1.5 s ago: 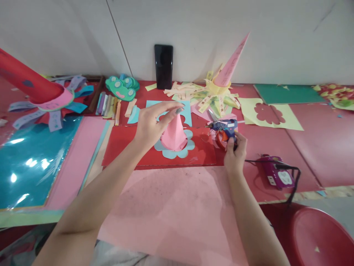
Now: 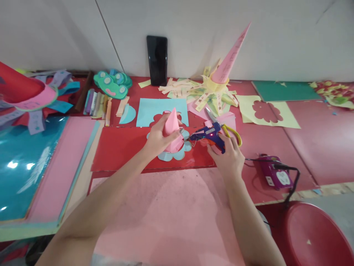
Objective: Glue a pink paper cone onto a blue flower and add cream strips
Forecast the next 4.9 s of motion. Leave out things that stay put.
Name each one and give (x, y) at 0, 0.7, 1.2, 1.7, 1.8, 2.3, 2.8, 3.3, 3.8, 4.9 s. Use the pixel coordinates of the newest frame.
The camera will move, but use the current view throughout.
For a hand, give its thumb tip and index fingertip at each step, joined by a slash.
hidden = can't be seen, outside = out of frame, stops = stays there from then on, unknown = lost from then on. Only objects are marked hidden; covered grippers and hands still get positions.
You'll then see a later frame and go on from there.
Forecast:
left hand: (183, 130)/(180, 122) (184, 132)/(179, 117) (184, 131)/(180, 118) (184, 132)/(180, 119) (184, 132)/(180, 117) (183, 154)/(191, 150) (183, 159)/(185, 154) stops

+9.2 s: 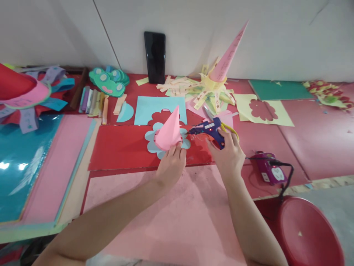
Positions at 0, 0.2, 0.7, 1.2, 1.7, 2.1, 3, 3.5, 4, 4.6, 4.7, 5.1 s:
blue hot glue gun: (211, 129) (218, 122) (227, 126) (226, 125) (226, 126) (225, 126) (225, 126) (225, 126) (225, 126) (213, 123) (208, 127) (208, 127)
left hand: (182, 156)/(183, 153) (184, 157)/(185, 153) (176, 108)/(175, 97) (170, 106)/(171, 105) (173, 107)/(174, 98) (183, 158)/(187, 157) (184, 156)/(184, 156) (177, 140)/(160, 113) (176, 136)/(164, 116) stops
right hand: (210, 138)/(218, 130) (213, 131)/(224, 125) (228, 131)/(230, 131) (227, 131)/(230, 130) (227, 131)/(233, 131) (207, 133)/(204, 134) (202, 135)/(200, 136) (236, 128)/(242, 128) (226, 131)/(232, 132) (218, 132)/(220, 126) (213, 134)/(214, 127) (211, 134)/(212, 126)

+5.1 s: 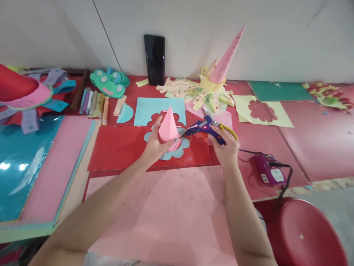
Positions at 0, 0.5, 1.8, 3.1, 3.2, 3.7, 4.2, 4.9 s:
blue hot glue gun: (206, 128) (207, 126) (201, 128) (200, 127) (201, 127) (201, 127) (201, 127) (216, 122)
right hand: (210, 135)/(211, 127) (213, 135)/(214, 127) (211, 136)/(207, 132) (210, 137)/(206, 132) (210, 137)/(206, 132) (210, 137)/(206, 132) (210, 137)/(206, 132) (221, 131)/(222, 125)

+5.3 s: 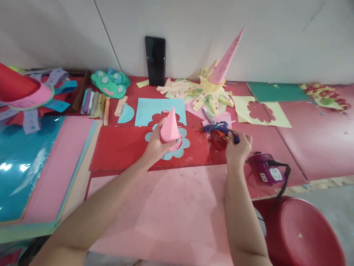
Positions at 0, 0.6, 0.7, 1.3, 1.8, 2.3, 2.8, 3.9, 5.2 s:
small pink paper cone: (170, 128) (168, 135) (168, 135) (168, 135) (168, 135) (168, 135) (168, 135) hidden (173, 136)
blue paper flower: (170, 146) (170, 146) (170, 146) (168, 146) (170, 146) (169, 145) (160, 146) hidden (172, 144)
left hand: (179, 139)/(168, 119) (153, 128)/(157, 115) (144, 121)/(147, 112) (149, 133)/(151, 129) (154, 137)/(156, 135) (151, 135)/(150, 131) (152, 117)/(160, 110) unknown
right hand: (231, 132)/(230, 130) (233, 130)/(231, 130) (220, 128)/(217, 128) (188, 128)/(187, 131) (187, 130)/(187, 131) (190, 129)/(184, 125) (201, 125)/(195, 121) (201, 123)/(195, 121) (191, 124)/(185, 124)

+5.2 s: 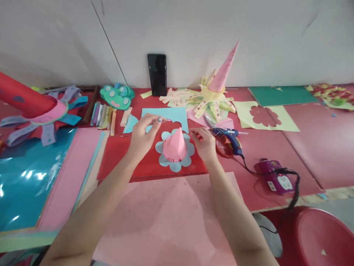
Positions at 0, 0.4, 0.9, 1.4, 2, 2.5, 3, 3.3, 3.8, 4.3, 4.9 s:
left hand: (163, 119)/(167, 123) (172, 133)/(174, 134) (169, 134)/(171, 137) (169, 134)/(171, 137) (168, 134)/(172, 137) (168, 133)/(172, 137) (167, 136)/(172, 137) (165, 132)/(170, 134) (167, 132)/(172, 136) (166, 132)/(171, 136) (163, 130)/(168, 133)
right hand: (193, 133)/(188, 132) (187, 139)/(179, 138) (189, 144)/(177, 136) (184, 143)/(174, 135) stops

